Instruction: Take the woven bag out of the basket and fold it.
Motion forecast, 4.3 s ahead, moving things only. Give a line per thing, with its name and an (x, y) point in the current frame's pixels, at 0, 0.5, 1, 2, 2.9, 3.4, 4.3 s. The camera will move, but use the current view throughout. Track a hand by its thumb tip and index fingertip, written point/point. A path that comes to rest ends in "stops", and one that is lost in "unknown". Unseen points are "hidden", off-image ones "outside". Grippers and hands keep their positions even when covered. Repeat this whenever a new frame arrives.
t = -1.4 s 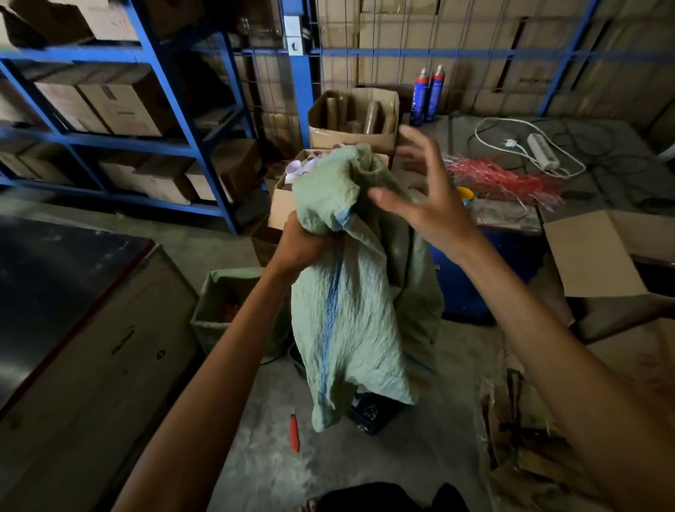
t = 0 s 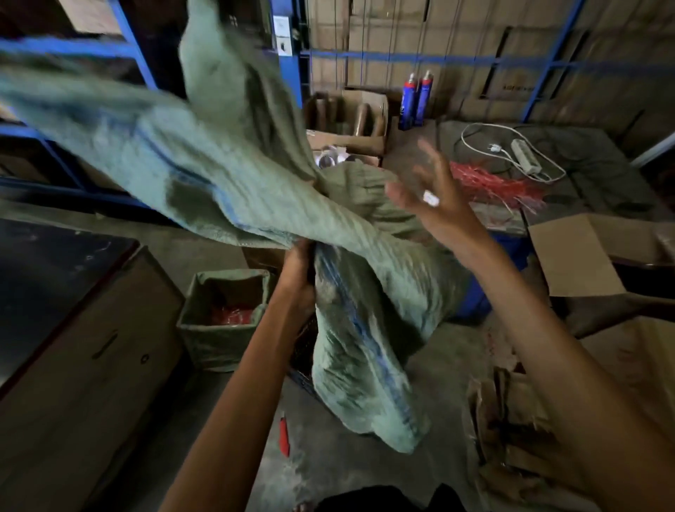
green woven sack with red and blue stripes: (306, 227) (332, 278) (365, 229) (369, 234) (333, 238) (340, 219) (222, 237)
right hand: (387, 190)/(410, 148) (354, 287)/(370, 223) (393, 217)/(397, 161) (419, 113)/(417, 81) (381, 240)/(385, 201) (321, 272)/(376, 221) (265, 231)/(257, 220)

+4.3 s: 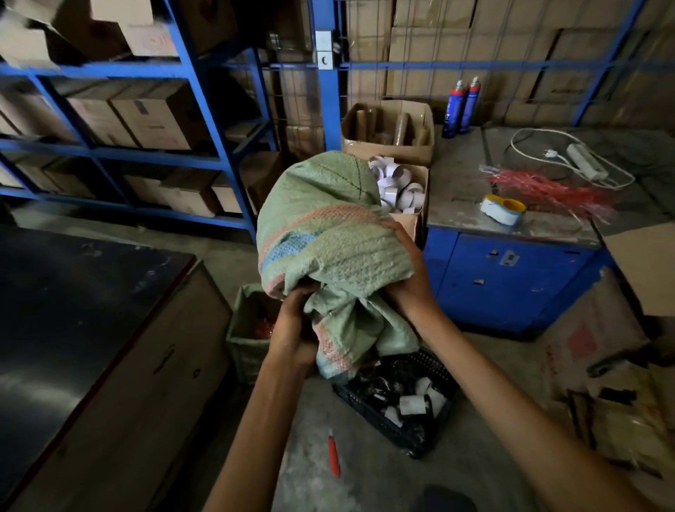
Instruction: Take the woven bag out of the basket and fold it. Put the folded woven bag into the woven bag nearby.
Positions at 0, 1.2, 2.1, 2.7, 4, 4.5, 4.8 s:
green woven sack with red and blue stripes: (332, 259) (257, 254) (281, 300) (262, 287) hidden hidden hidden
red utility knife: (333, 454) (333, 454) (333, 454) (333, 454) (332, 455) (327, 455) (306, 446)
left hand: (323, 286)/(338, 276) (276, 307)/(267, 314) (282, 319)/(265, 318) (255, 305)/(251, 308) (309, 502)/(287, 501) (311, 500)/(289, 501) (298, 503)/(270, 505)
right hand: (377, 252)/(370, 239) (297, 310)/(302, 291) (292, 318)/(295, 315) (279, 304)/(283, 295) (324, 459)/(333, 448) (327, 461)/(327, 445) (310, 450)/(308, 438)

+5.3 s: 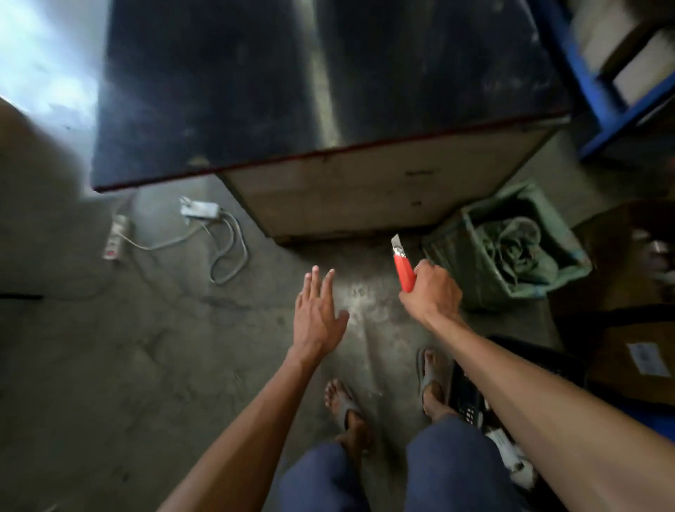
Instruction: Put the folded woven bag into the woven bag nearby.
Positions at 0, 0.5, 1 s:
red utility knife: (404, 269) (366, 116) (371, 62)
left hand: (346, 310)/(327, 268) (299, 161)/(271, 109) (308, 95)/(287, 60)
right hand: (401, 293)/(415, 279) (358, 144)/(380, 123) (367, 74)/(381, 70)

